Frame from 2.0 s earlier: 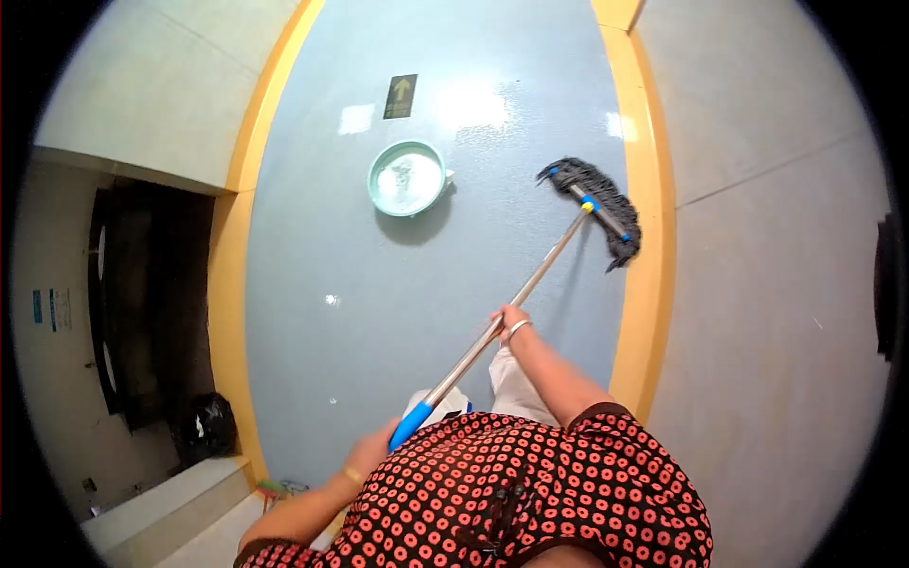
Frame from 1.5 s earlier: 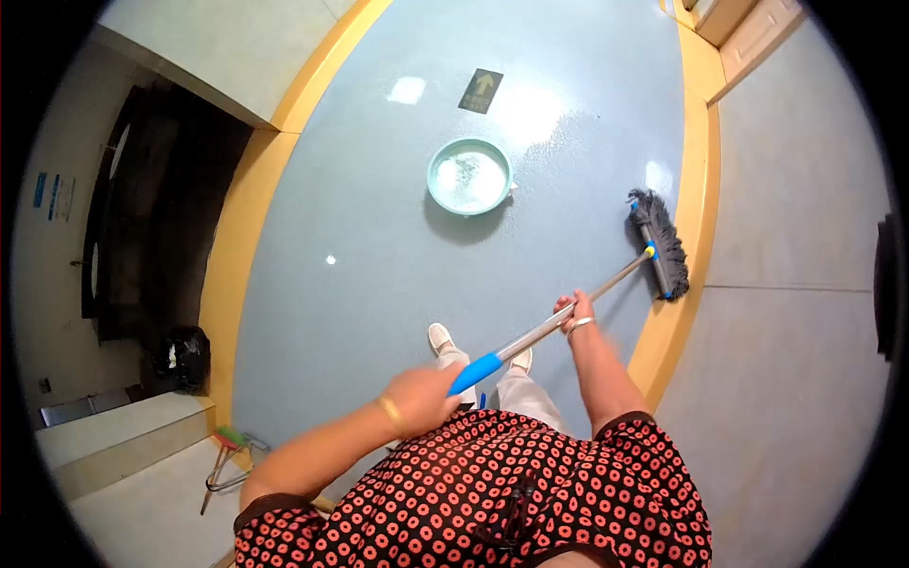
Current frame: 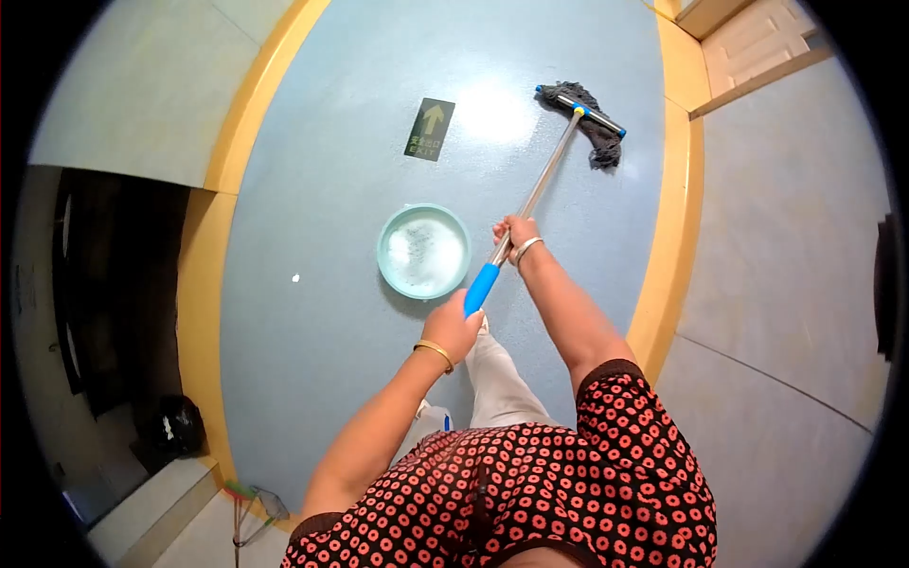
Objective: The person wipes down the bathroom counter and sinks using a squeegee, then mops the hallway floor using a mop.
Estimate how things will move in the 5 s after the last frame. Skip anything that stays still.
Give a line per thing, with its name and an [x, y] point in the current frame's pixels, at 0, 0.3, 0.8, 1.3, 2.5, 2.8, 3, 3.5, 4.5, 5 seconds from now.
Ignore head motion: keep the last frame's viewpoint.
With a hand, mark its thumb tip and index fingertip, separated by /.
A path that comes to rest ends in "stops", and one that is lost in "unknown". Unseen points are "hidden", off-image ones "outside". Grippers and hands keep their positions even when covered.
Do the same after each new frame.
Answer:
gray string mop with metal pole and blue grip: [535, 195] [500, 360] [538, 463] [709, 449] [235, 97] [153, 270] [138, 333] [185, 401] [86, 323] [126, 401]
left hand: [478, 319]/[467, 303] [391, 524]/[384, 504] outside outside [214, 176]/[218, 169] [121, 373]/[124, 354] [101, 438]/[99, 419] [146, 494]/[137, 481] [75, 372]/[76, 369] [120, 443]/[119, 438]
right hand: [506, 219]/[508, 222] [483, 335]/[482, 340] [510, 408]/[511, 413] [658, 444]/[660, 448] [262, 162]/[259, 169] [195, 260]/[193, 271] [199, 303]/[197, 314] [198, 409]/[194, 415] [115, 303]/[120, 306] [152, 381]/[155, 384]

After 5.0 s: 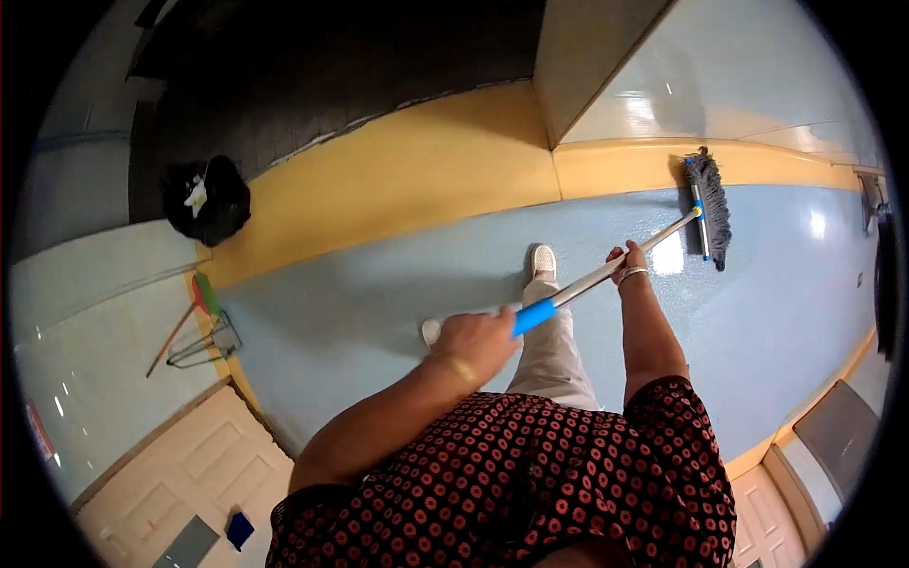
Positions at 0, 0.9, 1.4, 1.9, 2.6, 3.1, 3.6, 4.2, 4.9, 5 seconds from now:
gray string mop with metal pole and blue grip: [632, 254] [471, 355] [510, 365] [658, 431] [805, 392] [821, 433] [840, 371] [867, 371] hidden hidden
left hand: [507, 338]/[495, 322] [420, 413]/[416, 410] [466, 414]/[459, 407] [612, 527]/[607, 527] [781, 473]/[781, 467] [801, 516]/[806, 505] [842, 409]/[845, 399] unknown
right hand: [621, 245]/[616, 251] [467, 348]/[466, 351] [520, 339]/[518, 343] [632, 435]/[631, 439] [794, 395]/[792, 397] [811, 440]/[811, 441] [826, 360]/[826, 361] [856, 372]/[854, 373] [824, 491]/[823, 492] [831, 483]/[831, 484]

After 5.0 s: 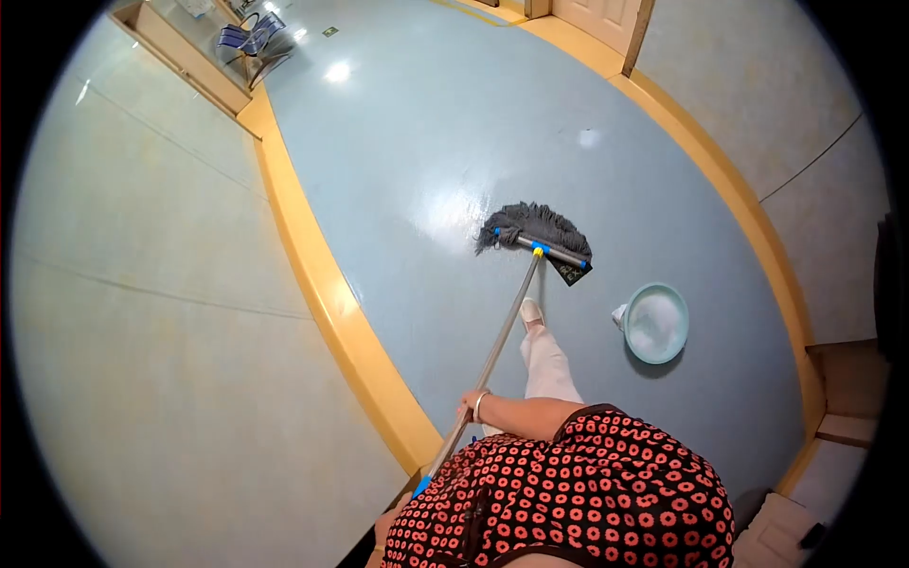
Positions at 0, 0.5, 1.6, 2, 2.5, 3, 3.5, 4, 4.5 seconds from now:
gray string mop with metal pole and blue grip: [498, 345] [546, 317] [666, 357] [666, 304] [642, 226] [676, 268] [662, 351] [711, 265] [430, 355]
left hand: [410, 509]/[406, 491] [521, 366]/[517, 360] [683, 499]/[669, 492] [672, 455]/[658, 448] [644, 302]/[637, 304] [684, 401]/[669, 392] [660, 515]/[646, 509] [744, 420]/[730, 414] [428, 391]/[426, 390]
right hand: [461, 397]/[461, 397] [524, 332]/[524, 332] [629, 407]/[627, 415] [637, 354]/[636, 357] [620, 287]/[615, 296] [645, 271]/[639, 280] [629, 393]/[626, 394] [674, 308]/[674, 314] [456, 405]/[453, 406]

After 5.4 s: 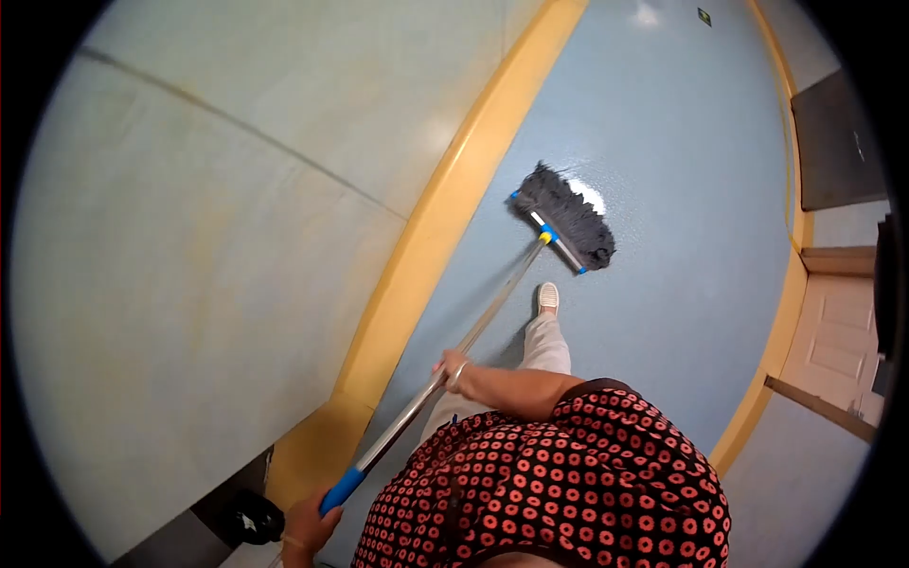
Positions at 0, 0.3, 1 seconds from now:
gray string mop with metal pole and blue grip: [470, 339] [393, 497] [411, 292]
left hand: [348, 519]/[336, 503] outside [334, 502]/[320, 485]
right hand: [442, 358]/[438, 365] [385, 504]/[384, 506] [401, 309]/[399, 316]

